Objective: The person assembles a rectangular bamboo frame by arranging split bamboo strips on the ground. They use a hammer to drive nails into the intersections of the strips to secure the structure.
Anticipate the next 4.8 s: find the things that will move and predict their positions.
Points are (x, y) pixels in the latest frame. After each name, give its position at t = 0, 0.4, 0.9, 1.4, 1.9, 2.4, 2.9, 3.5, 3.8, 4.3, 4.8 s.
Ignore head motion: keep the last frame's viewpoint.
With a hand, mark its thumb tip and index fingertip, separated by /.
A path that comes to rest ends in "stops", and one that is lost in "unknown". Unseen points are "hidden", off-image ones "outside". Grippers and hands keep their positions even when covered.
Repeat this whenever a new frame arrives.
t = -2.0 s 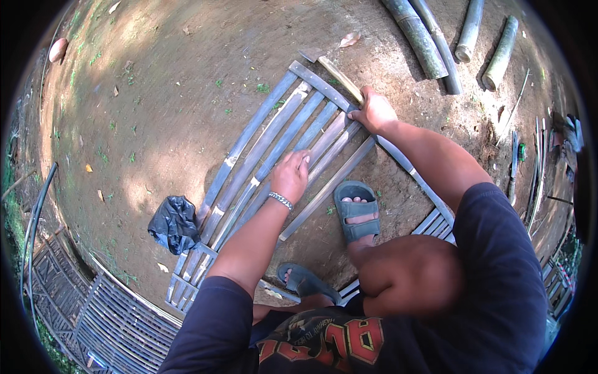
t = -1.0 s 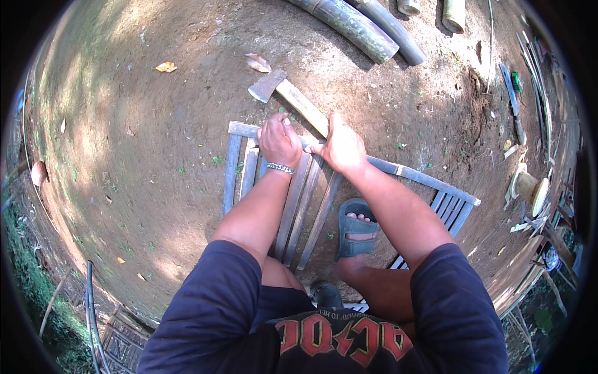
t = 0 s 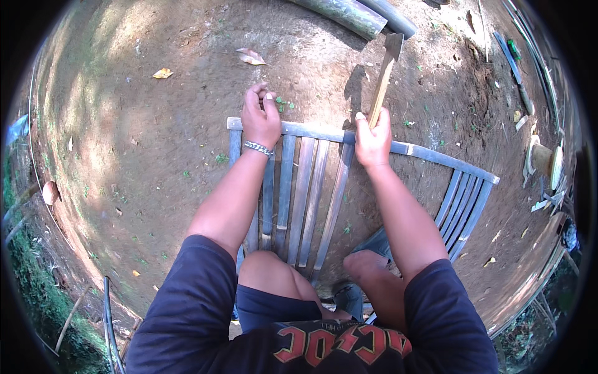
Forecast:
hatchet with wooden handle: (385, 75) (388, 76) (384, 75) (383, 73) (358, 134) (347, 154) (352, 146) (346, 151) (353, 134) (363, 74) (361, 74)
left hand: (266, 97)/(262, 87) (286, 105)/(277, 91) (311, 133)/(307, 130) (308, 130)/(306, 130) (311, 131)/(307, 131) (310, 130)/(308, 130) (312, 131)/(307, 132) (311, 131)/(305, 130) (309, 131)/(306, 130) (306, 129)/(306, 126) (298, 112)/(296, 105)
right hand: (358, 117)/(368, 115) (359, 117)/(367, 116) (358, 118)/(367, 112) (358, 117)/(367, 111) (355, 180)/(360, 164) (359, 192)/(361, 170) (362, 188)/(366, 167) (358, 189)/(360, 169) (355, 178)/(361, 156) (339, 114)/(344, 109) (337, 117)/(344, 119)

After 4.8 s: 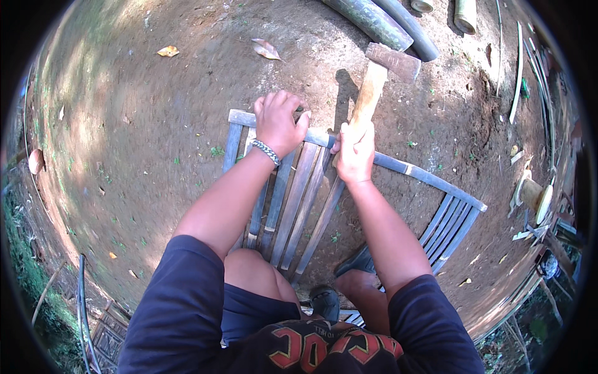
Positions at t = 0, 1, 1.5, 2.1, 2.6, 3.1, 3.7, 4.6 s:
black plastic bag: (206, 286) (206, 286) (206, 286) (208, 286) (172, 233) (171, 162) stops
left hand: (302, 113)/(302, 106) (310, 117)/(302, 116) (168, 279)/(166, 280) (199, 295)/(206, 296) (155, 230)/(159, 234) (176, 166)/(181, 154) (78, 140)/(85, 137) (185, 118)/(184, 119)
right hand: (342, 126)/(349, 128) (337, 124)/(347, 123) (349, 114)/(362, 111) (354, 111)/(363, 110) (350, 115)/(360, 115) (349, 117)/(358, 114) (348, 121)/(358, 122) (345, 123)/(355, 121)

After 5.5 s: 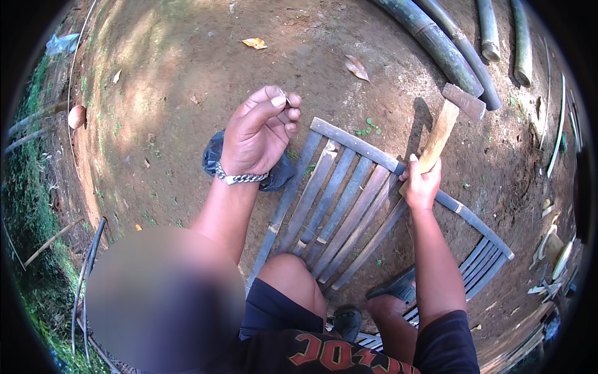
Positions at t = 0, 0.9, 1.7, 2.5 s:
hatchet with wooden handle: (443, 129) (436, 127) (438, 128) (411, 194)
small metal nail: (285, 97) (379, 162) stops
left hand: (275, 100)/(279, 98) (386, 164)/(386, 158) stops
right hand: (412, 155)/(419, 155) (408, 155)/(415, 155) (411, 153)/(416, 157) (407, 229)/(416, 211)

